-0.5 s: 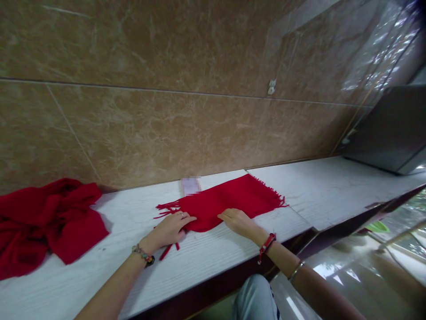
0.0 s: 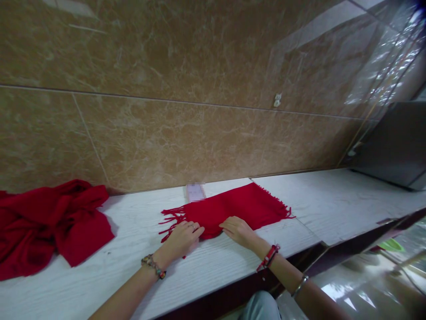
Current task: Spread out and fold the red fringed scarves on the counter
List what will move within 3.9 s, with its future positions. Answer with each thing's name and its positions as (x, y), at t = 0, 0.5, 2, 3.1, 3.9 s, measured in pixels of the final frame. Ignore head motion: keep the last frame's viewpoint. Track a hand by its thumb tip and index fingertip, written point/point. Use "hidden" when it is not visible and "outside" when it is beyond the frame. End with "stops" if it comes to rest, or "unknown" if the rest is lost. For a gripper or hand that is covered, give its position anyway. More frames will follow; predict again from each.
left hand: (197, 236)/(203, 232) (199, 236)/(200, 237) (200, 239)/(206, 243) (203, 239)/(205, 241) (205, 235)/(205, 233)
right hand: (223, 229)/(219, 228) (224, 230)/(219, 229) (227, 228)/(227, 232) (221, 236)/(219, 237) (224, 238)/(219, 241)

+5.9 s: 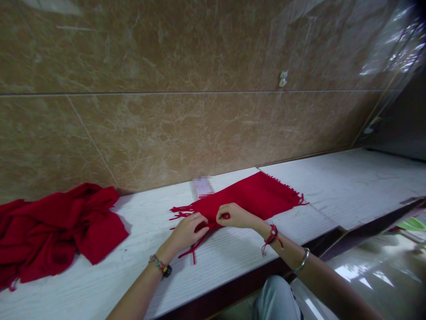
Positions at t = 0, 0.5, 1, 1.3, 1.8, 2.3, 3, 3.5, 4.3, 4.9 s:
left hand: (208, 229)/(208, 226) (206, 220)/(207, 223) (206, 219)/(208, 221) (205, 223)/(210, 222) (202, 227)/(204, 226) (205, 231)/(208, 226) (190, 222)/(189, 227) (183, 218)/(178, 224) (190, 236)/(194, 238) (186, 235)/(186, 238)
right hand: (220, 221)/(217, 224) (214, 221)/(213, 222) (218, 226)/(214, 222) (216, 203)/(211, 204) (214, 201)/(210, 201) (214, 203)/(209, 203) (213, 208)/(209, 208) (210, 212)/(207, 213) (212, 233)/(211, 236) (214, 234)/(208, 222)

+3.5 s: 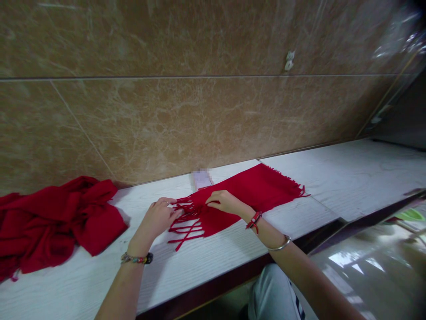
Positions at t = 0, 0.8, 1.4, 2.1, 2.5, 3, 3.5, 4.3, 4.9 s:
left hand: (181, 211)/(177, 216) (189, 228)/(192, 230) (184, 228)/(185, 230) (189, 236)/(187, 240) (181, 223)/(184, 226) (179, 224)/(170, 232) (175, 221)/(180, 218) (163, 223)/(167, 224) (183, 237)/(188, 229)
right hand: (208, 205)/(205, 206) (211, 226)/(209, 228) (212, 226)/(207, 214) (213, 226)/(214, 229) (213, 229)/(214, 231) (210, 232)/(209, 234) (214, 227)/(208, 212) (213, 226)/(208, 211) (212, 230)/(207, 225)

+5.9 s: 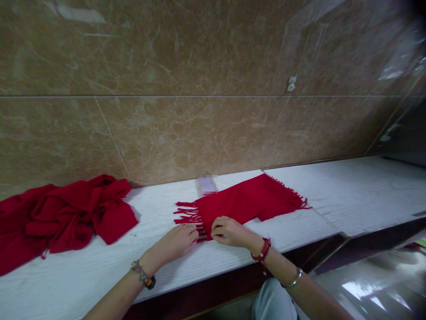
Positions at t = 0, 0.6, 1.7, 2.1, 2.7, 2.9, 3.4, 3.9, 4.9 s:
red fringed scarf: (241, 201) (239, 202) (261, 187) (268, 196) (265, 196) (264, 200) (217, 220) (225, 220) (224, 222)
left hand: (197, 242)/(196, 242) (197, 201)/(196, 203) (241, 152)/(245, 156) (268, 179)/(265, 173) (249, 189)/(242, 182) (247, 193)/(247, 187) (193, 211)/(196, 204) (214, 216)/(215, 207) (223, 212)/(220, 201)
right hand: (214, 236)/(213, 239) (220, 232)/(217, 231) (281, 173)/(279, 174) (298, 192)/(297, 193) (283, 186)/(279, 181) (280, 194)/(275, 188) (234, 215)/(230, 203) (245, 205)/(238, 198) (247, 201)/(240, 203)

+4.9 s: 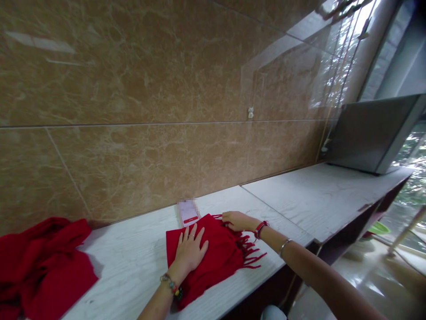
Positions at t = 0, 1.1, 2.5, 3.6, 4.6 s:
red fringed scarf: (210, 254) (210, 256) (207, 254) (209, 253) (156, 290)
left hand: (207, 242)/(203, 229) (207, 241)/(203, 228) (201, 239)/(198, 227) (190, 243)/(187, 227) (131, 268)/(133, 258)
right hand: (231, 224)/(224, 227) (226, 238)/(218, 240) (221, 236)/(217, 234) (212, 229)/(209, 222) (176, 251)/(179, 239)

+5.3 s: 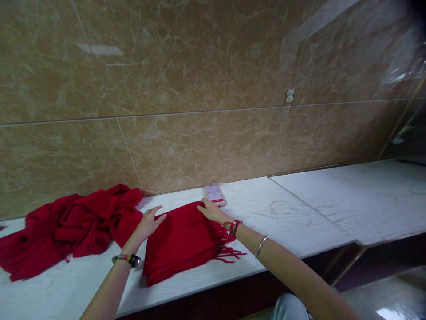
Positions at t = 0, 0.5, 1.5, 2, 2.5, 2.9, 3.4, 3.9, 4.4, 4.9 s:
red fringed scarf: (183, 240) (186, 236) (204, 226) (184, 228) (182, 231) (175, 229) (174, 227) (185, 222) (189, 222) (186, 223)
left hand: (165, 214)/(162, 207) (165, 209)/(162, 202) (180, 262)/(186, 236) unknown
right hand: (198, 207)/(199, 208) (212, 196)/(212, 192) (265, 211)/(259, 198) (257, 226)/(248, 214) (257, 227)/(246, 216) (267, 210)/(258, 210) (289, 212)/(282, 214) (271, 207)/(264, 207) (275, 197)/(270, 198) unknown

